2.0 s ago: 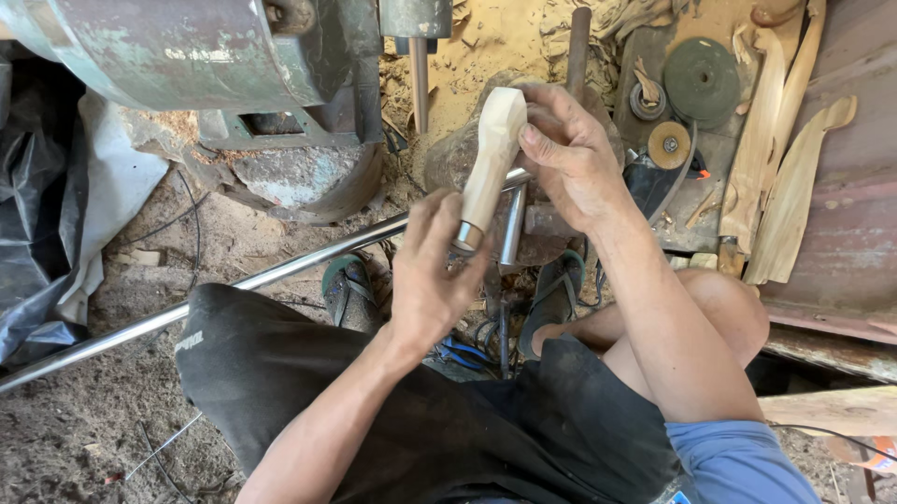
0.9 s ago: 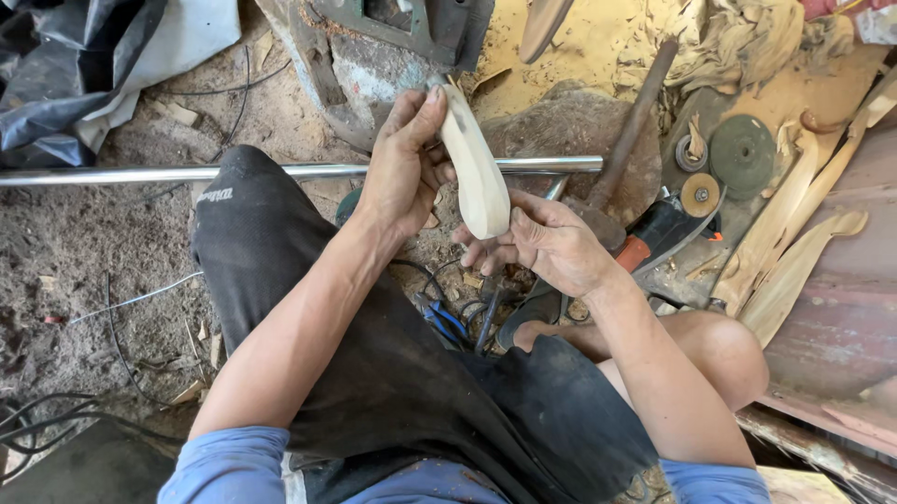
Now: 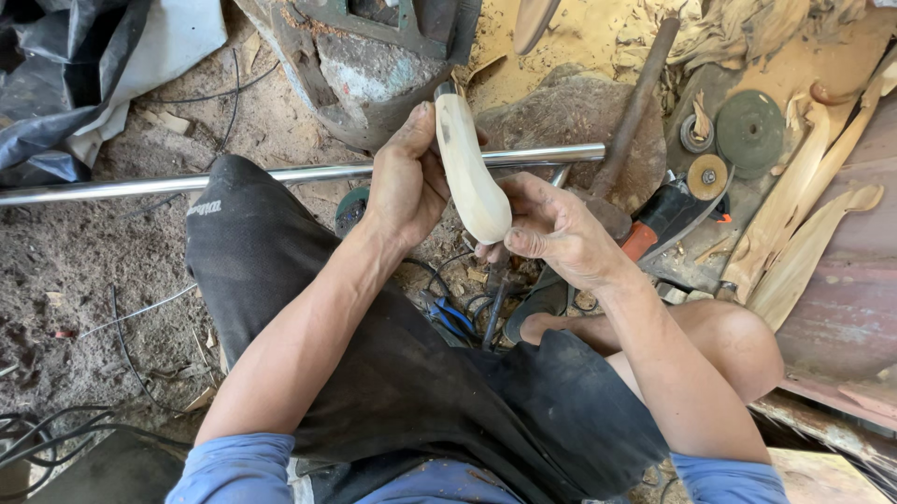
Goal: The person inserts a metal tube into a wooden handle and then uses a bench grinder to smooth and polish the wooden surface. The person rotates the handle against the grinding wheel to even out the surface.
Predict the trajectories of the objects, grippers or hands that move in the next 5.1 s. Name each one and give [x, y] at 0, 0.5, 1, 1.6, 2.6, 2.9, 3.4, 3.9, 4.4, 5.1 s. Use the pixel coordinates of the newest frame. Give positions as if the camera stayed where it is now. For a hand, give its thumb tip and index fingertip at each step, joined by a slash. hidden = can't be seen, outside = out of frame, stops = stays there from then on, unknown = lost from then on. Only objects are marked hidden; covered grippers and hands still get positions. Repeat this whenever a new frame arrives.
curved wooden handle with metal ferrule: [465, 168] [501, 163] [563, 152] [544, 147] [550, 112] [563, 118] [627, 182] [565, 121] [596, 156] [614, 174]
left hand: [419, 106]/[459, 116] [440, 115]/[456, 101] [524, 212]/[527, 187] [541, 215]/[550, 197] [547, 160]/[545, 144] [554, 202]/[540, 175] [544, 170]/[526, 121] [541, 199]/[534, 168] [540, 199]/[582, 189] [523, 182]/[546, 169]
right hand: [508, 240]/[481, 194] [547, 221]/[533, 159] [606, 141]/[609, 86] [560, 134]/[572, 77] [579, 72]/[586, 40] [595, 100]/[583, 67] [655, 170]/[612, 141] [645, 162]/[592, 135] [615, 198]/[587, 141] [605, 208]/[629, 159]

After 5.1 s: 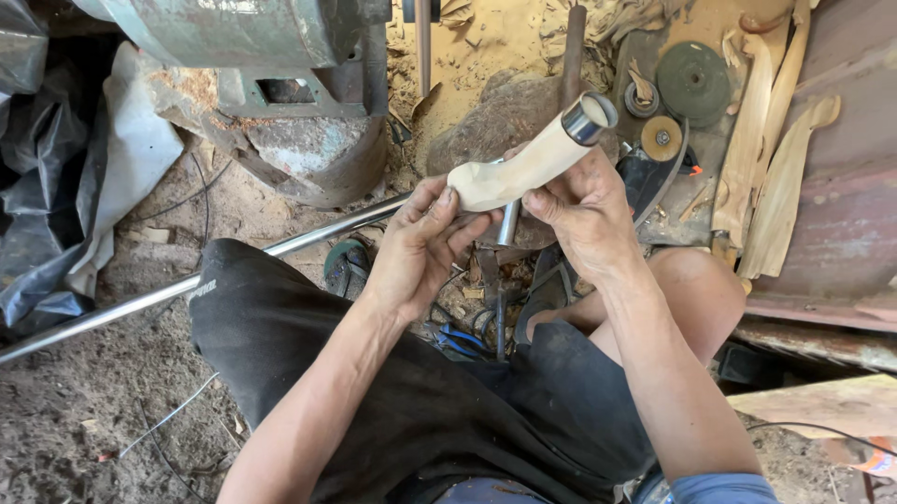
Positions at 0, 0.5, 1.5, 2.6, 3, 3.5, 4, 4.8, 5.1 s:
curved wooden handle with metal ferrule: [530, 165] [505, 214] [510, 145] [495, 141] [489, 151] [482, 153] [477, 154] [476, 166] [474, 156]
left hand: [448, 192]/[471, 173] [452, 174]/[476, 157] [473, 184]/[460, 163] [453, 171]/[449, 160] [443, 173]/[437, 162] [435, 172]/[430, 159] [432, 170]/[425, 158] [442, 185]/[428, 168] [431, 165]/[424, 152]
right hand: [527, 200]/[540, 148] [517, 189]/[507, 150] [531, 137]/[551, 79] [512, 137]/[543, 75] [504, 146]/[536, 92] [497, 150]/[529, 101] [496, 154]/[530, 109] [498, 172]/[519, 117] [496, 156]/[517, 102]

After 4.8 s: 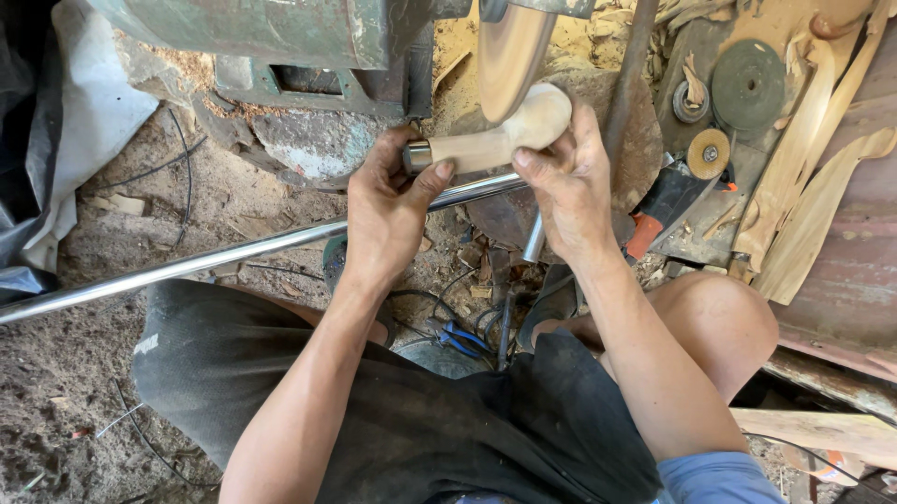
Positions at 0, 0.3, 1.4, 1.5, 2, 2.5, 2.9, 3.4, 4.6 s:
curved wooden handle with metal ferrule: [493, 144] [492, 131] [505, 131] [505, 126] [493, 130] [481, 139] [490, 132] [476, 133] [472, 133]
left hand: [451, 165]/[434, 141] [439, 139]/[431, 119] [464, 164]/[441, 130] [463, 149]/[444, 118] [448, 142]/[432, 113] [436, 141]/[426, 114] [430, 125]/[425, 107] [419, 114]/[421, 100] [413, 105]/[416, 89]
right hand: [520, 156]/[550, 85] [520, 136]/[550, 66] [537, 136]/[554, 70] [538, 130]/[559, 60] [527, 136]/[553, 69] [515, 152]/[537, 103] [532, 133]/[554, 86] [514, 145]/[552, 116] [514, 147]/[543, 107]

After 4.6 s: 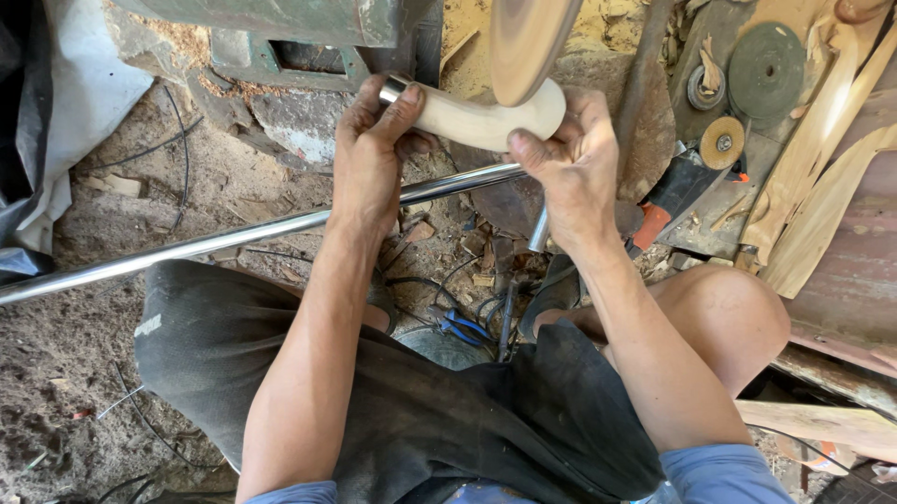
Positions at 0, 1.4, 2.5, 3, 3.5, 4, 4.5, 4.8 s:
curved wooden handle with metal ferrule: [474, 123] [507, 200] [278, 179] [269, 162] [311, 207] [314, 207] [324, 216] [379, 221]
left hand: [416, 94]/[419, 79] [435, 147]/[454, 154] [277, 257]/[300, 180] [272, 263]/[301, 169] [320, 323]/[351, 212] [301, 304]/[328, 215] [345, 314]/[350, 219] [385, 296]/[370, 232]
right hand: [514, 138]/[545, 99] [488, 179]/[477, 168] [420, 154]/[398, 167] [400, 187]/[393, 183] [383, 222]/[352, 160] [379, 208]/[355, 168] [358, 230]/[333, 182] [385, 258]/[366, 188]

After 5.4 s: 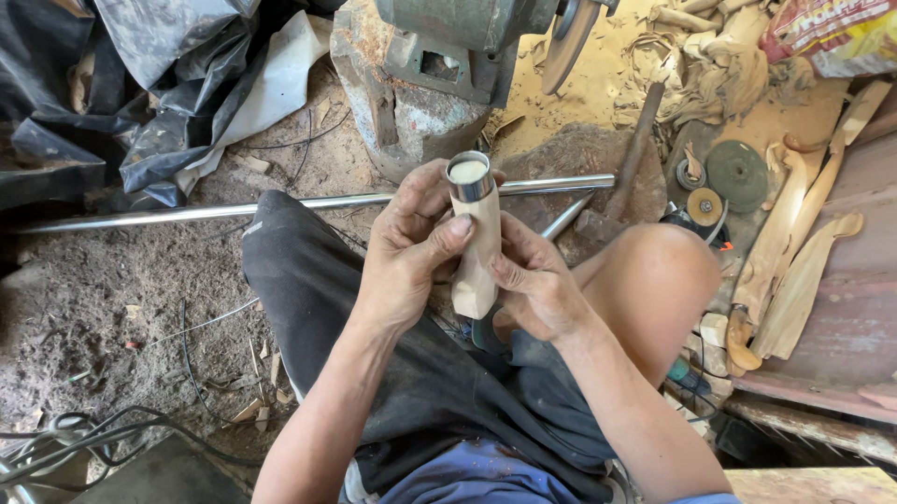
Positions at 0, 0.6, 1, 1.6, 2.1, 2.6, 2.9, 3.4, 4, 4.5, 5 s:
curved wooden handle with metal ferrule: [478, 235] [517, 244] [515, 258] [508, 229] [504, 225] [508, 259] [507, 260] [494, 241] [493, 251] [492, 233] [484, 233]
left hand: [466, 222]/[458, 158] [490, 196]/[486, 182] [487, 212]/[484, 194] [479, 232]/[498, 196] [436, 193]/[484, 179] [482, 165]/[476, 217] [465, 179]/[464, 214] [389, 153]/[452, 152] [443, 186]/[450, 198] [405, 170]/[453, 161] [394, 138]/[448, 136]
right hand: [496, 253]/[468, 210] [513, 270]/[523, 225] [514, 281]/[515, 241] [472, 279]/[538, 238] [486, 274]/[536, 230] [506, 297]/[538, 250] [534, 289]/[514, 257] [477, 285]/[518, 246] [486, 298]/[505, 265] [467, 272]/[512, 234] [463, 271]/[505, 233]

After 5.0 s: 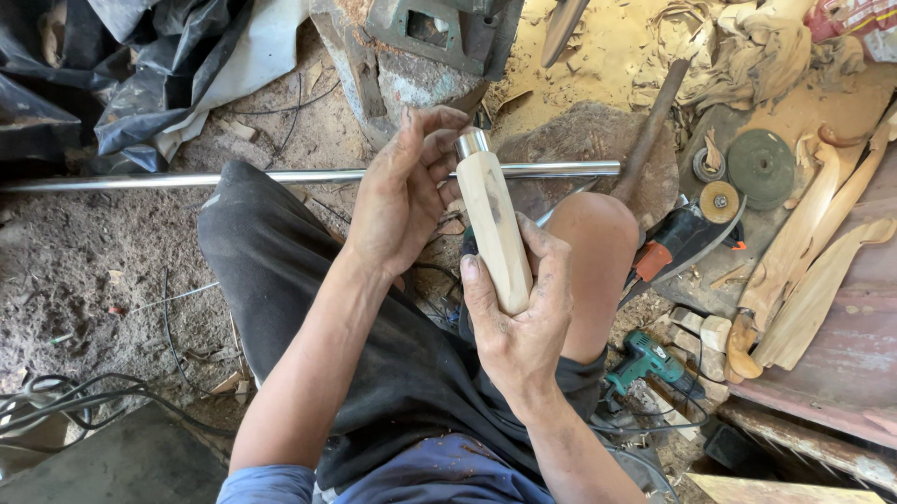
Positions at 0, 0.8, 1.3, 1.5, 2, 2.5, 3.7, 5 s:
curved wooden handle with metal ferrule: [493, 221] [507, 230] [465, 266] [471, 267] [486, 230] [472, 217] [538, 174] [563, 78]
left hand: [403, 117]/[461, 117] [499, 241]/[476, 148] [435, 140]/[484, 213] [438, 133]/[472, 216] [402, 216]/[433, 167] [440, 225]/[449, 173] [502, 229]/[468, 177] [555, 153]/[555, 152]
right hand: [469, 261]/[516, 223] [534, 273]/[520, 225] [496, 276]/[486, 248] [501, 280]/[491, 260] [464, 294]/[527, 230] [443, 285]/[510, 222] [603, 206]/[573, 166] [573, 85]/[566, 74]

